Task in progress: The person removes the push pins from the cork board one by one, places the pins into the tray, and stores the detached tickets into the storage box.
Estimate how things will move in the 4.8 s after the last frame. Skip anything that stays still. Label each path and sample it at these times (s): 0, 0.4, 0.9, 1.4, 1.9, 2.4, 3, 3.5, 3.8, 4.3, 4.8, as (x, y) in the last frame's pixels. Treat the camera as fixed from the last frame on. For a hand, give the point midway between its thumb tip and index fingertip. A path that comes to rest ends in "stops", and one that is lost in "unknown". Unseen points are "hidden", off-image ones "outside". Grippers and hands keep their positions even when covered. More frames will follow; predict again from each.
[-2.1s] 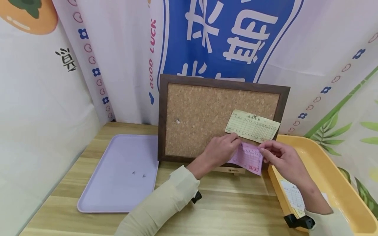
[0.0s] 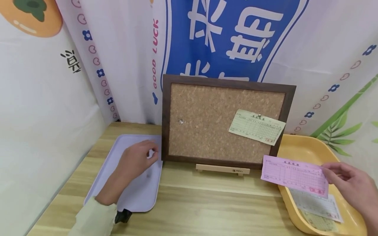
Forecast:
pink ticket: (295, 176) (303, 180) (312, 188) stops
left hand: (151, 153) (139, 159) (131, 162) (130, 164) (133, 164) (146, 159) (187, 157) (211, 144) (227, 134) (241, 126) (250, 119)
right hand: (315, 168) (323, 176) (326, 181) (319, 183) (319, 176) (308, 166) (291, 151) (286, 139) (283, 130) (281, 126) (276, 126)

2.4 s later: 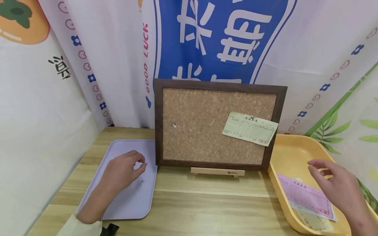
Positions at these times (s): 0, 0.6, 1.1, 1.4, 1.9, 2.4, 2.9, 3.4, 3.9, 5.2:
left hand: (140, 165) (181, 161) (205, 147) (220, 137) (234, 129) (243, 121) (248, 116) stops
right hand: (301, 166) (284, 152) (280, 139) (276, 131) (274, 127) (269, 127) (272, 129) (272, 127) (273, 126) (274, 130)

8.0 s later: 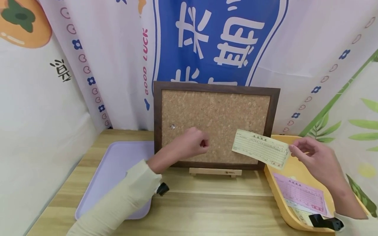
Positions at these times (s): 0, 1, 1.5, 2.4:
pale yellow ticket: (261, 149) (280, 161) (289, 168) (299, 181)
left hand: (200, 147) (141, 160) (127, 166) (124, 171)
right hand: (284, 148) (304, 161) (315, 167) (320, 175)

